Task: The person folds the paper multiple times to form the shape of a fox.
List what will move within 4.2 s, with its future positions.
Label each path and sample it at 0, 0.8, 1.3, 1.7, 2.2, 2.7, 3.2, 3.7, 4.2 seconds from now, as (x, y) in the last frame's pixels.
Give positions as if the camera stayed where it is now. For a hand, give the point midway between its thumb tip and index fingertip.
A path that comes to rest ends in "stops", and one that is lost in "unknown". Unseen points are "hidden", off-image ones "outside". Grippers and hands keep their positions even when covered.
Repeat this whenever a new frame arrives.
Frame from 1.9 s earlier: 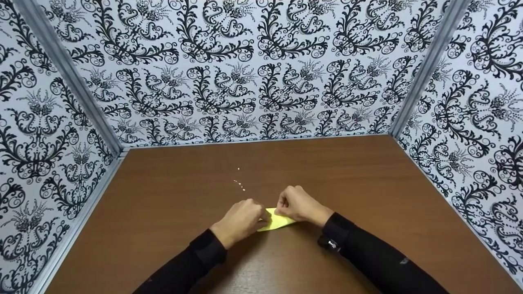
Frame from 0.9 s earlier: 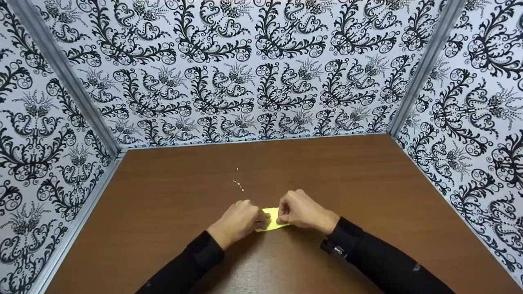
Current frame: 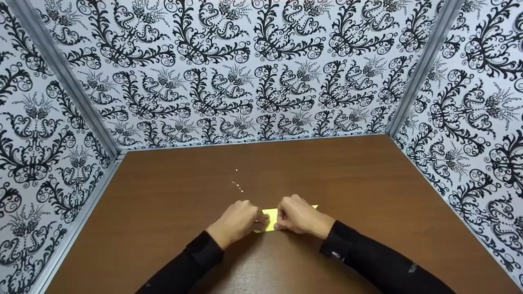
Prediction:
right hand: (279, 228) (295, 226) (302, 225) (305, 221) (309, 208) (309, 210) (309, 208) (309, 209) (305, 212)

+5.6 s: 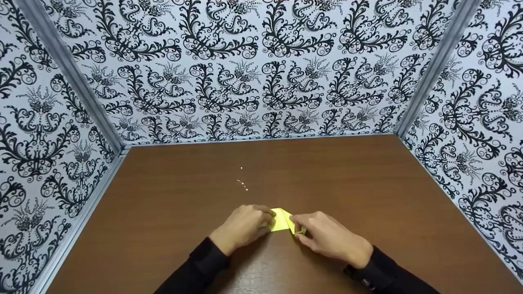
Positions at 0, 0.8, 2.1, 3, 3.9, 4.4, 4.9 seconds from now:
right hand: (294, 233) (295, 238) (293, 239) (292, 239) (300, 221) (299, 223) (292, 216)

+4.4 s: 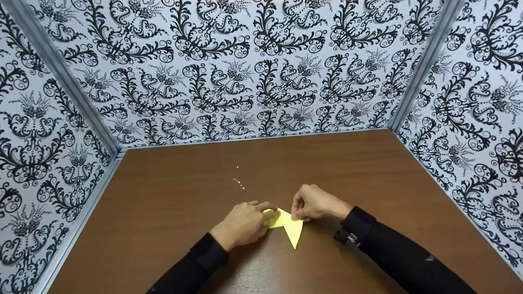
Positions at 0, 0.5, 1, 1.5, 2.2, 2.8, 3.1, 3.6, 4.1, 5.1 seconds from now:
right hand: (295, 219) (289, 213) (284, 211) (284, 211) (293, 215) (297, 218) (300, 220) (306, 223) (308, 225) (290, 215)

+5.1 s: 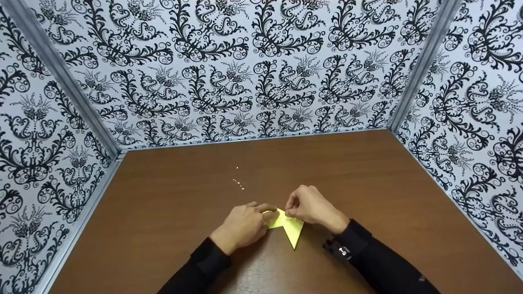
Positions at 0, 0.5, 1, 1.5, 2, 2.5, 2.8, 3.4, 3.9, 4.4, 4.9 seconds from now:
left hand: (273, 223) (271, 223) (253, 218) (243, 217) (245, 216) (259, 221) (268, 228) (277, 234) (277, 237) (273, 235) (272, 234)

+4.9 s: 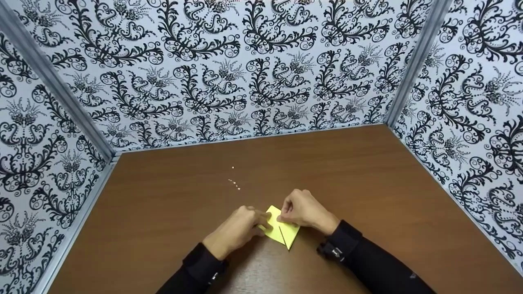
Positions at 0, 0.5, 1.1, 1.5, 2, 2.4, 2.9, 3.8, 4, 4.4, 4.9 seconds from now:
left hand: (269, 234) (269, 233) (267, 233) (268, 218) (269, 214) (267, 216) (260, 223) (251, 237) (252, 239) (250, 239) (256, 233)

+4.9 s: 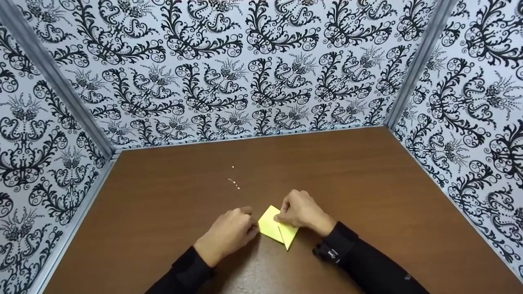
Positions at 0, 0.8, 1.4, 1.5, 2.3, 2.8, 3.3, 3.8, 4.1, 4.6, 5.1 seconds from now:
yellow origami paper: (276, 226) (278, 226) (278, 225) (278, 224) (277, 224) (277, 211) (275, 188) (264, 178) (264, 193) (270, 204) (271, 204)
left hand: (255, 233) (280, 251) (278, 249) (279, 249) (279, 250) (278, 238) (260, 215) (245, 204) (241, 200) stops
right hand: (281, 222) (282, 221) (277, 211) (275, 211) (273, 209) (274, 196) (275, 174) (272, 175) (274, 198) (277, 225) (280, 218)

